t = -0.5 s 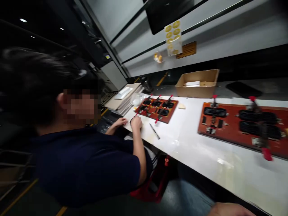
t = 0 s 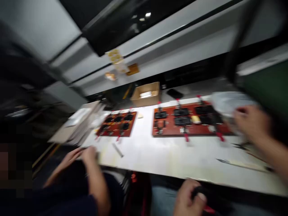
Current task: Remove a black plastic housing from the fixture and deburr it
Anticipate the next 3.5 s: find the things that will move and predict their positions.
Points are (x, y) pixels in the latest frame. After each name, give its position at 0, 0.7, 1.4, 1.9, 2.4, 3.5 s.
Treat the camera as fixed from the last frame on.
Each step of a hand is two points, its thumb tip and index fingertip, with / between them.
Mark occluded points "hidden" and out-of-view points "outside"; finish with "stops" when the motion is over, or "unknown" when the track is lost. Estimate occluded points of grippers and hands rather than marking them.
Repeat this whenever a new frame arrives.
black plastic housing: (199, 194) (229, 175) (220, 187) (197, 180) (201, 195) (214, 169)
small clear plastic bag: hidden (215, 155) (201, 157) (188, 162) (181, 160) (211, 161)
left hand: (206, 197)/(204, 194) (217, 165)/(215, 161) (210, 178)/(207, 168) (191, 173)/(190, 165) (192, 182)/(194, 173) (210, 170)/(204, 162)
right hand: (213, 97)/(205, 103) (232, 163)/(227, 165) (214, 167)/(214, 167) (205, 166)/(205, 166) (196, 176)/(194, 175) (222, 174)/(216, 172)

